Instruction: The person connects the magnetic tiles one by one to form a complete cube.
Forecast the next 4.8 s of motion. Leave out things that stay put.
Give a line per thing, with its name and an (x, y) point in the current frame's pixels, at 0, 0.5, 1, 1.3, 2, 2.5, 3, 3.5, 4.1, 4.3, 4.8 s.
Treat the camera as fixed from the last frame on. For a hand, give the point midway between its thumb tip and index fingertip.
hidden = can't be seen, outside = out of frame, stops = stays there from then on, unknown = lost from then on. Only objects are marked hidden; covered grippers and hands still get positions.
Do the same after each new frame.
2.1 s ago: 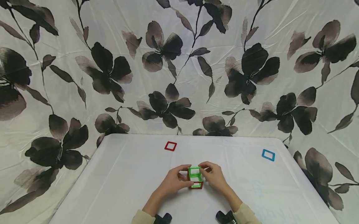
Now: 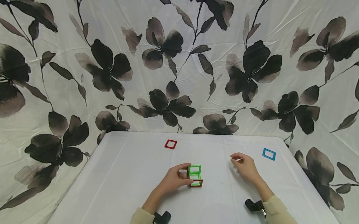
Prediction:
blue square magnetic tile: (269, 154) (269, 154) (269, 154) (269, 154) (269, 154) (269, 155) (269, 154) (270, 153) (264, 156) (262, 156) (247, 158)
right hand: (225, 157) (236, 154) (246, 150) (251, 148) (267, 151) (267, 153) (267, 154) (266, 154) (261, 153) (258, 152) (242, 154)

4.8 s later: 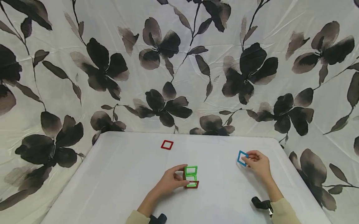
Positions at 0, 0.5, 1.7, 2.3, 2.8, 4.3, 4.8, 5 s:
blue square magnetic tile: (243, 159) (231, 162) (215, 169) (213, 174) (215, 175) (204, 178) stops
right hand: (238, 155) (225, 158) (210, 164) (207, 170) (211, 173) (202, 177) (199, 177) (198, 178)

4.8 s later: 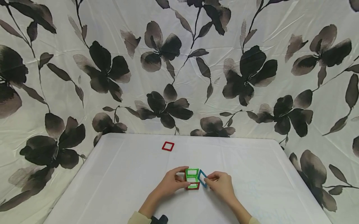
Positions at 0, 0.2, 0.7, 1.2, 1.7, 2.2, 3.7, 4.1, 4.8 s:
left hand: (184, 173) (184, 174) (184, 174) (184, 173) (184, 174) (184, 173) (177, 169) (164, 155) (158, 144)
right hand: (200, 178) (199, 179) (198, 179) (195, 179) (195, 178) (195, 174) (192, 175) stops

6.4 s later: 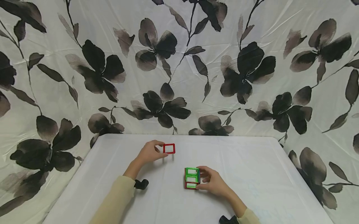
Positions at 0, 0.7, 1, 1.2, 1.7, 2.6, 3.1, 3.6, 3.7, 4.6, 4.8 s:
red square magnetic tile: (169, 149) (176, 162) (179, 165) (182, 167) (188, 171) (191, 172) stops
left hand: (162, 149) (168, 162) (172, 165) (174, 167) (180, 170) (184, 172) stops

